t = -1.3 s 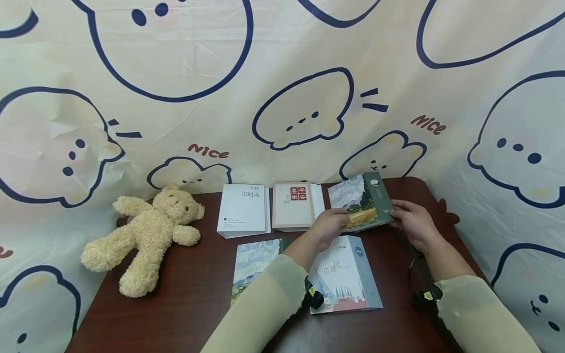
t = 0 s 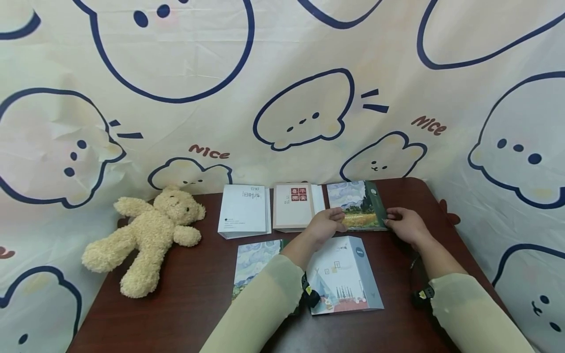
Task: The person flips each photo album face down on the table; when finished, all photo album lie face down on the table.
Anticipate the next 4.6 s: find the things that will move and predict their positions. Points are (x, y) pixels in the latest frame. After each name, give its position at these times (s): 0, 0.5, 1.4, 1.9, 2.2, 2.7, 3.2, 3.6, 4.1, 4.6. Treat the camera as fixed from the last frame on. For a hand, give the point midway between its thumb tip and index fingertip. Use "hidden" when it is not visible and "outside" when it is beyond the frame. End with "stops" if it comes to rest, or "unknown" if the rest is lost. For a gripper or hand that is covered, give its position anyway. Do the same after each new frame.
left hand: (340, 218) (339, 217) (301, 208) (276, 206) (272, 207) (272, 210) (273, 210) (272, 211) (270, 206) (272, 202)
right hand: (382, 215) (375, 210) (345, 205) (324, 205) (315, 208) (305, 210) (302, 213) (302, 213) (303, 211) (304, 208)

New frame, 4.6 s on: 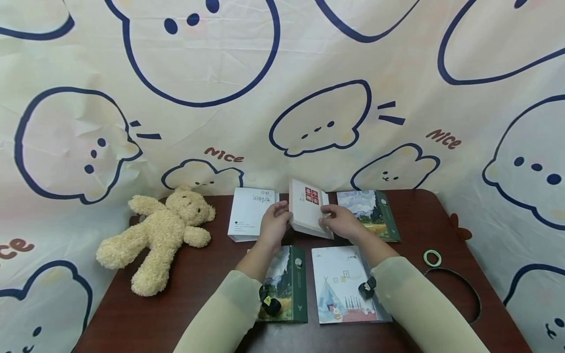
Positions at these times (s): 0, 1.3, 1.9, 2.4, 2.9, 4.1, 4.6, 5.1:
beige photo album with red characters: (309, 208) (308, 204) (311, 203) (313, 203) (320, 203) (326, 206) (322, 210) (318, 211)
left hand: (284, 207) (297, 201) (298, 198) (296, 199) (301, 202) (306, 211) (303, 213) (298, 213)
right hand: (314, 215) (309, 210) (311, 201) (313, 193) (319, 190) (336, 200) (337, 205) (335, 210)

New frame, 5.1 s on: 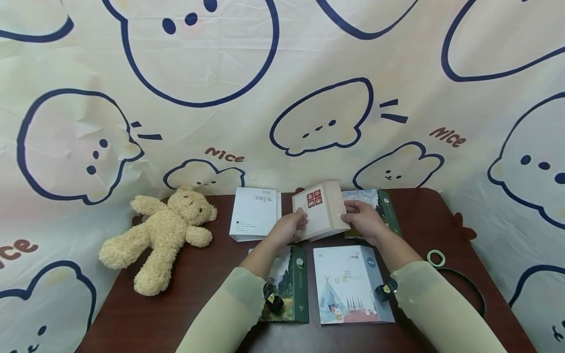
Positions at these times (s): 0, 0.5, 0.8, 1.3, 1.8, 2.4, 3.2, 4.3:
left hand: (299, 213) (295, 213) (293, 213) (294, 213) (291, 211) (273, 214) (248, 214) (228, 219)
right hand: (337, 209) (334, 213) (334, 216) (335, 217) (332, 216) (313, 215) (286, 222) (263, 226)

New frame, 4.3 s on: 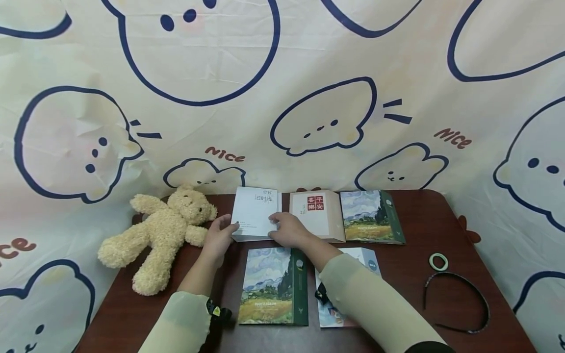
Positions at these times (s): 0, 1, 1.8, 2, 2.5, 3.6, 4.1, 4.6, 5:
white photo album with small text: (256, 213) (255, 213) (254, 209) (254, 209) (255, 206) (258, 202) (262, 201) (267, 201) (274, 201)
left hand: (228, 219) (227, 220) (229, 215) (230, 213) (234, 211) (248, 207) (256, 208) (263, 214) (270, 218)
right hand: (263, 226) (262, 227) (261, 225) (262, 225) (261, 224) (259, 206) (263, 199) (268, 198) (275, 198)

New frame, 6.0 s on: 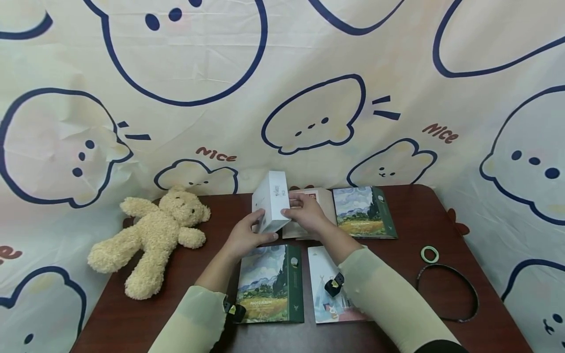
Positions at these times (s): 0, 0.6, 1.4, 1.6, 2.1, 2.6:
white photo album with small text: (271, 202) (265, 205) (257, 211) stops
left hand: (264, 221) (258, 224) (241, 226) (238, 226) stops
right hand: (278, 203) (276, 210) (271, 219) stops

